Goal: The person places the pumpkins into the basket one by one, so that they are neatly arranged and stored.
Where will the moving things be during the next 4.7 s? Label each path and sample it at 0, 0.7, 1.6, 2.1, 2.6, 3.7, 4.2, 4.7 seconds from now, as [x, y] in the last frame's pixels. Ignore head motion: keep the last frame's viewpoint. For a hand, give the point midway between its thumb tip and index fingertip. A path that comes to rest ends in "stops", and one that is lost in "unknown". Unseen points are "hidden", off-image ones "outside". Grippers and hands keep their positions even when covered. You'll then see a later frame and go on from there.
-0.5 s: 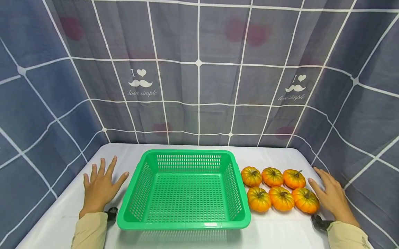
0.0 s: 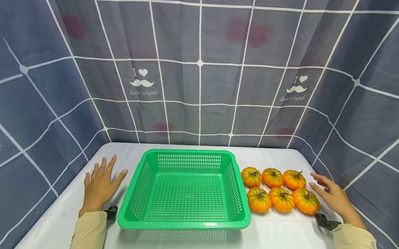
small orange pumpkin: [306, 201] [306, 201] [306, 201] [306, 201] [308, 199] [305, 184] [297, 181] [287, 180]
left hand: [116, 164] [118, 161] [137, 166] [141, 169] stops
right hand: [312, 181] [312, 188] [312, 199] [312, 202] [315, 200] [312, 185] [302, 182] [292, 181]

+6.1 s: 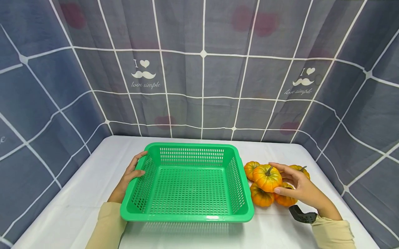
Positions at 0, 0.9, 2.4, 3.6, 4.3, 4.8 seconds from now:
small orange pumpkin: [267, 178] [256, 179] [231, 167] [210, 165] [198, 164] [193, 165]
right hand: [273, 178] [260, 179] [234, 167] [213, 164] [200, 164] [194, 165]

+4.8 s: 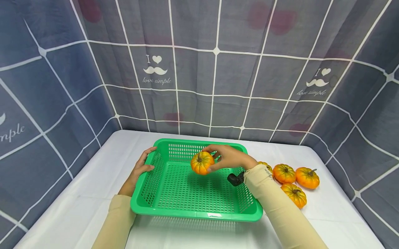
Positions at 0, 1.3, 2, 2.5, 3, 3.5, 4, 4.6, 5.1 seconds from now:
small orange pumpkin: [202, 163] [188, 162] [180, 162] [177, 167] [175, 166] stops
right hand: [203, 163] [188, 161] [182, 161] [178, 166] [175, 166] [174, 165] [176, 164] [181, 160] [184, 154]

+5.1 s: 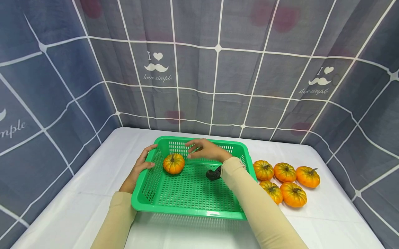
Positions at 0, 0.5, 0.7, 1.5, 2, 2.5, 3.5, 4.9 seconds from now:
right hand: [184, 152] [187, 147] [188, 145] [195, 138] [200, 135] [205, 135] [222, 146] [249, 160]

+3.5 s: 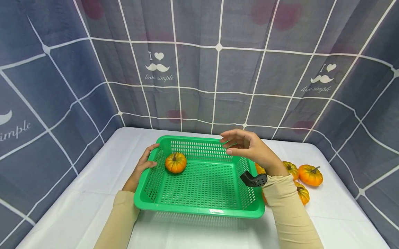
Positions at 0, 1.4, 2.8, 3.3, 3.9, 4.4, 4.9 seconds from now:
right hand: [223, 145] [250, 159] [277, 171] [287, 178] [298, 185] [302, 189] [300, 193]

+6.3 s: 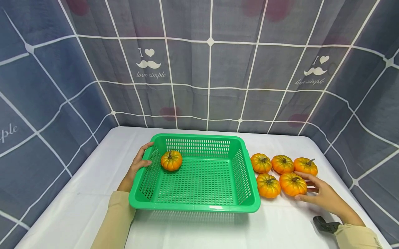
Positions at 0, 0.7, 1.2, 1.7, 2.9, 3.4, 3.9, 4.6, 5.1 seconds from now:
small orange pumpkin: [293, 185] [293, 178] [289, 173] [283, 169] [263, 163] [256, 161] [249, 159] [241, 155] [233, 154]
right hand: [297, 187] [297, 181] [294, 177] [287, 172] [265, 165] [258, 163] [251, 161] [243, 155] [234, 155]

